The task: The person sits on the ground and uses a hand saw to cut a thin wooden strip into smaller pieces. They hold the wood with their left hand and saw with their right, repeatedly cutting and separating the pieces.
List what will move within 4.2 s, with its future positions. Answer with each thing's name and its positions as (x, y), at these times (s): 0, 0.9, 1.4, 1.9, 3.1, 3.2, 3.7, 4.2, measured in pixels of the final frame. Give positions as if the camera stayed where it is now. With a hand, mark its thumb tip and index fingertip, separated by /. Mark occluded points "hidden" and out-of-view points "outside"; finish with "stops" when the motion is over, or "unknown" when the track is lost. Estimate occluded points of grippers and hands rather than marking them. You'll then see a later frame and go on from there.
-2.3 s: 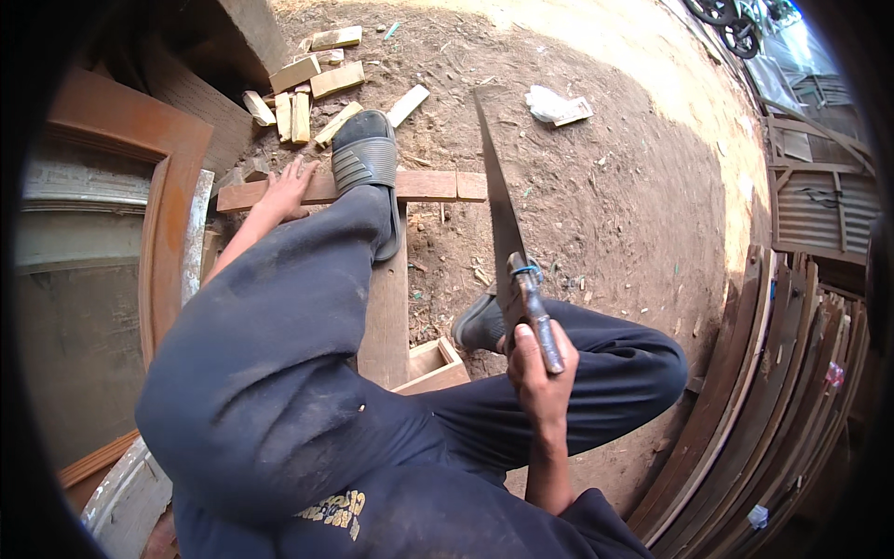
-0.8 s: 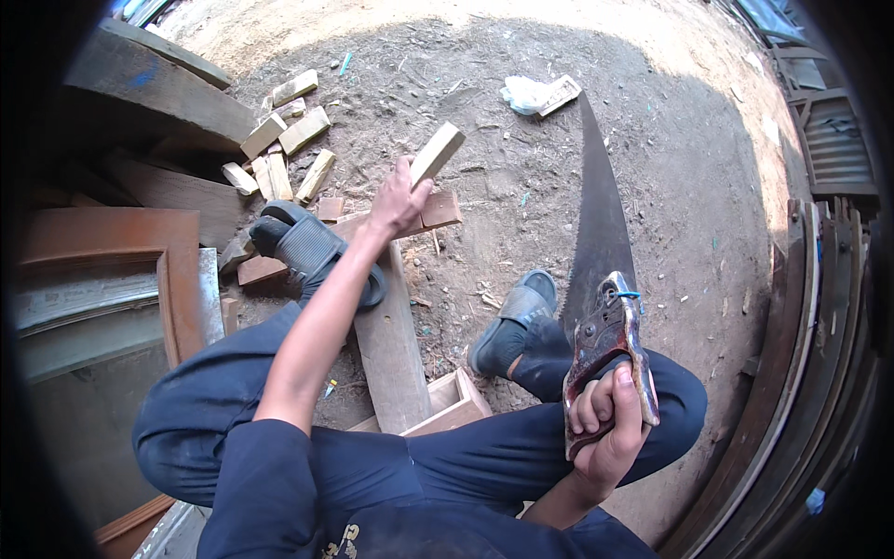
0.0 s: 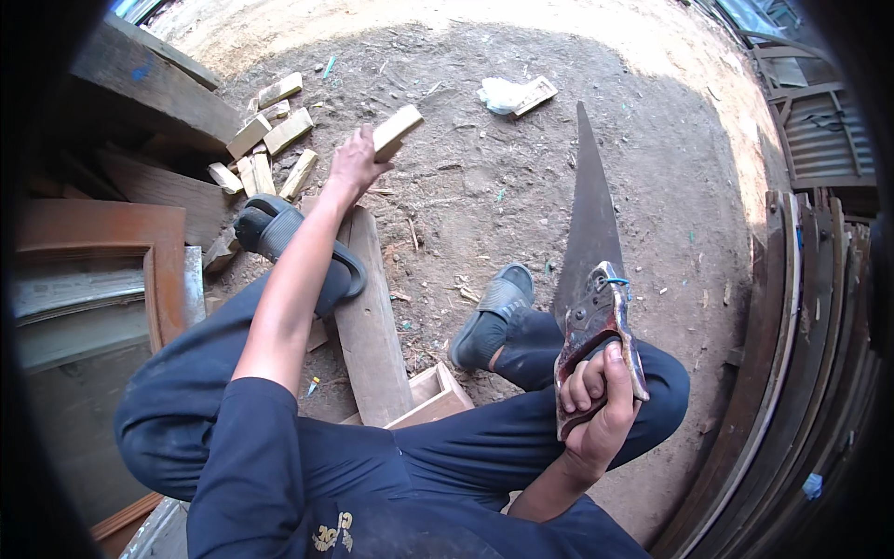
hand saw: (591, 268) (580, 277) (578, 290) (538, 291) (424, 301) (408, 297) (409, 307) (395, 310)
long reddish wooden strip: (310, 207) (310, 233) (292, 199) stops
short pale wooden block: (391, 131) (421, 208) (360, 91) (334, 170) (371, 220) (376, 218) (378, 239) (382, 245)
left hand: (391, 167)/(368, 133) (423, 224)/(400, 189) (348, 105)/(324, 79) (328, 179)/(314, 151) (358, 224)/(359, 212) (356, 230)/(354, 211) (357, 238)/(361, 215) (368, 265)/(365, 237)
right hand: (615, 349)/(605, 358) (608, 349)/(598, 353) (603, 355)/(593, 360) (554, 336)/(548, 344) (436, 355)/(438, 369) (422, 357)/(424, 372) (418, 366)/(425, 378) (406, 371)/(419, 382)

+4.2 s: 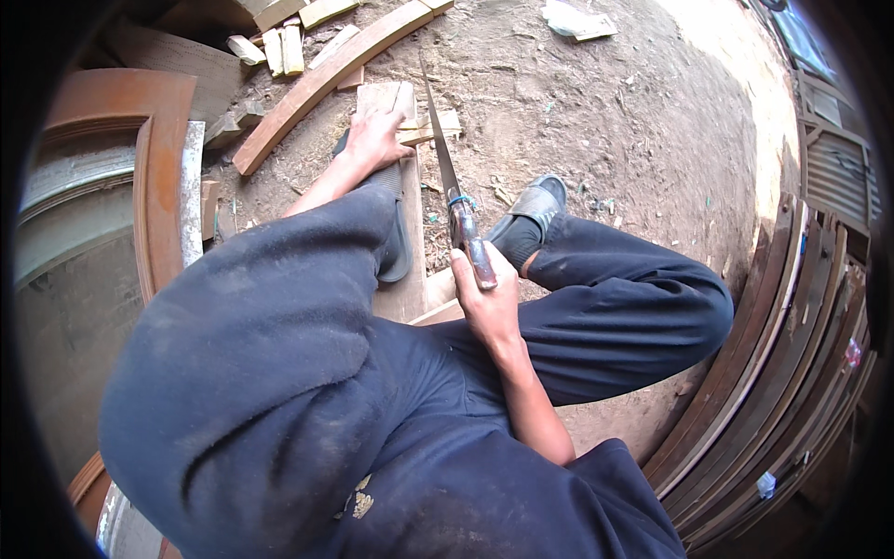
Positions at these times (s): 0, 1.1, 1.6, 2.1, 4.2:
hand saw: (451, 184) (440, 197) (438, 203) (455, 242) (527, 168)
short pale wooden block: (426, 127) (431, 133) (435, 131) (439, 132) (408, 42)
left hand: (404, 148)/(404, 119) (410, 148)/(407, 124) (414, 149)/(403, 133) (417, 150)/(407, 136) (411, 14)/(418, 6)
right hand: (454, 253)/(464, 268) (451, 268)/(456, 280) (443, 277)/(452, 288) (463, 312)/(469, 320) (535, 251)/(532, 261)

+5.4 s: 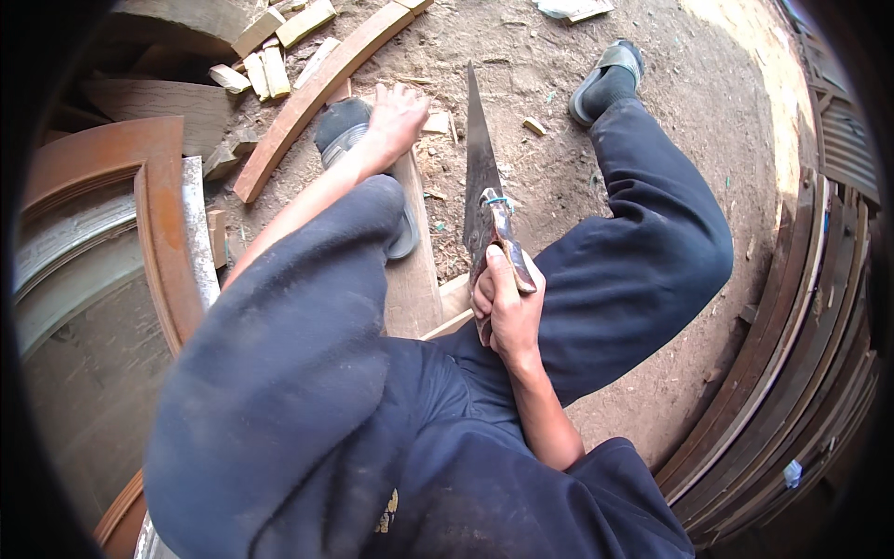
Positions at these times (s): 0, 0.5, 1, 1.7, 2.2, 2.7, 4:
hand saw: (483, 193) (474, 178) (434, 184) (434, 206) (431, 203) (444, 221) (444, 230)
short pale wooden block: (426, 122) (417, 106) (422, 115) stops
left hand: (419, 116)/(419, 107) (401, 127)/(393, 106) (401, 132)/(399, 107) (397, 127)/(401, 112) stops
right hand: (495, 249)/(490, 264) (479, 251)/(482, 270) (447, 258)/(457, 270) (447, 281)/(455, 294) (445, 281)/(455, 295) (465, 301)/(469, 308) (461, 317)/(465, 323)

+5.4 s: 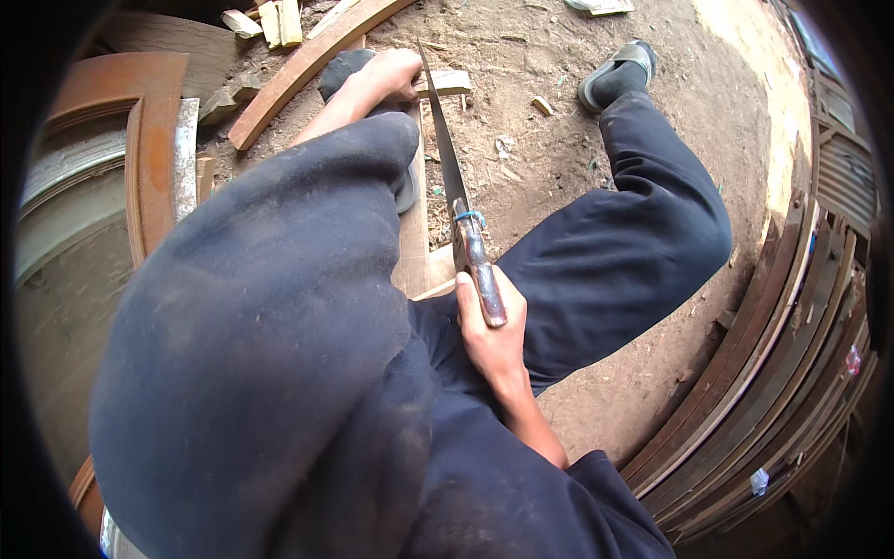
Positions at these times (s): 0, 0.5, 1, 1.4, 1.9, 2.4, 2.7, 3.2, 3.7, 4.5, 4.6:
hand saw: (455, 193) (465, 209) (449, 183) (451, 184) (454, 190) (467, 207) (464, 195) (612, 153) (569, 129) (599, 156) (589, 153)
long reddish wooden strip: (316, 50) (316, 50) (316, 50) (316, 50) (316, 50) (316, 50) (316, 50) (316, 50) (330, 37) (387, 54) (394, 69)
short pale wooden block: (439, 84) (438, 84) (432, 76) (429, 79) (432, 75) (436, 83) (430, 80) (496, 20) (522, 27) stops
left hand: (411, 95)/(409, 76) (408, 96)/(406, 78) (403, 93)/(402, 77) (403, 92)/(403, 76) (400, 91)/(400, 75) (406, 95)/(405, 77) (402, 92)/(403, 77) (487, 24)/outside (302, 95)/(272, 66) (311, 104)/(290, 80) (313, 122)/(294, 97)
right hand: (462, 280)/(466, 291) (464, 294)/(469, 306) (452, 263)/(459, 278) (459, 261)/(463, 270) (457, 271)/(463, 282) (476, 285)/(482, 298) (482, 283)/(486, 289) (608, 243)/(601, 244) (582, 216)/(576, 220) (596, 241)/(594, 255) (593, 239)/(591, 253)

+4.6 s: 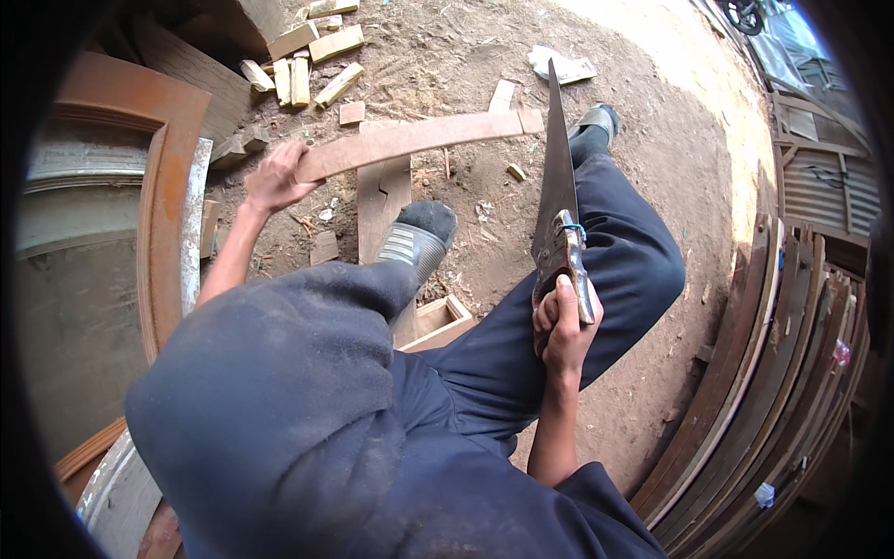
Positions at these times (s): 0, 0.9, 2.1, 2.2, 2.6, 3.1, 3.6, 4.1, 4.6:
hand saw: (557, 207) (549, 203) (480, 179) (482, 179) (479, 199) (469, 194) (476, 228) (492, 250) (484, 185)
long reddish wooden strip: (398, 138) (378, 150) (363, 150) (366, 150) (356, 181) (352, 196) (348, 197) (353, 194) (348, 176)
left hand: (322, 180)/(308, 154) (262, 201)/(260, 169) (381, 162)/(364, 122) (355, 145)/(336, 135) (330, 157)/(311, 179) (326, 172)/(312, 188) (320, 178)/(312, 189) (330, 170)/(317, 187) (340, 160)/(325, 167)
right hand: (564, 278)/(563, 290) (555, 272)/(554, 286) (483, 243)/(486, 250) (481, 242)/(484, 248) (483, 263)/(487, 273) (472, 252)/(477, 260) (483, 298)/(489, 306) (502, 325)/(506, 333) (488, 249)/(492, 262)

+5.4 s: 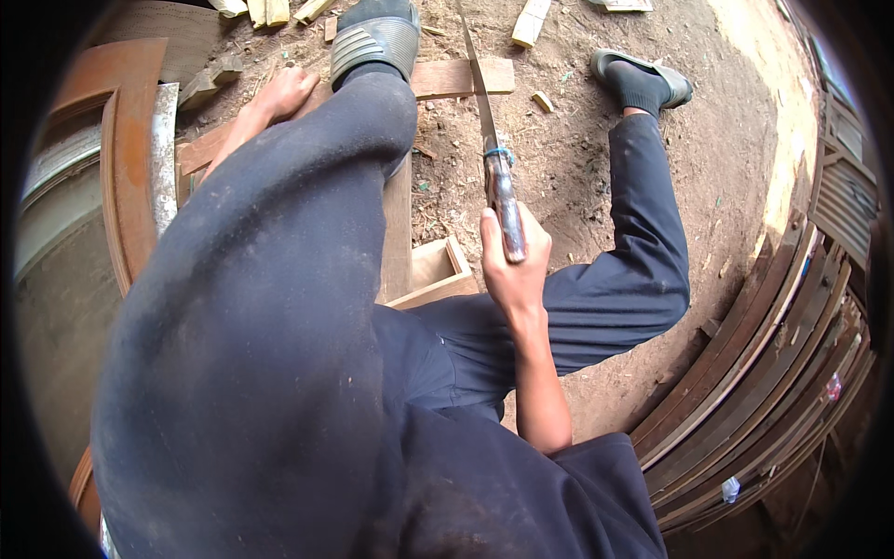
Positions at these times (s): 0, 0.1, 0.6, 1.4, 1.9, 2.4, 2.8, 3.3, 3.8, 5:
hand saw: (490, 137) (493, 148) (503, 204) (507, 201) (505, 219) (486, 209) (490, 210) (493, 213) (495, 209) (564, 194)
long reddish wooden strip: (330, 92) (331, 93) (330, 99) (343, 92) (346, 79) (342, 69) (354, 69) stops
left hand: (317, 73)/(302, 91) (320, 72)/(304, 89) (320, 68)/(302, 88) (329, 63)/(315, 79) (337, 48)/(317, 66) (191, 57)/(194, 43) (203, 92)/(188, 72) (197, 100)/(189, 90) (203, 99)/(194, 91) (215, 117)/(206, 114)
right hand: (489, 224)/(494, 234) (496, 238)/(501, 248) (501, 291)/(506, 304) (510, 292)/(514, 307) (504, 307)/(512, 323) (490, 307)/(495, 322) (486, 308)/(492, 326) (488, 305)/(488, 322) (492, 306)/(494, 324) (586, 284)/(583, 301)

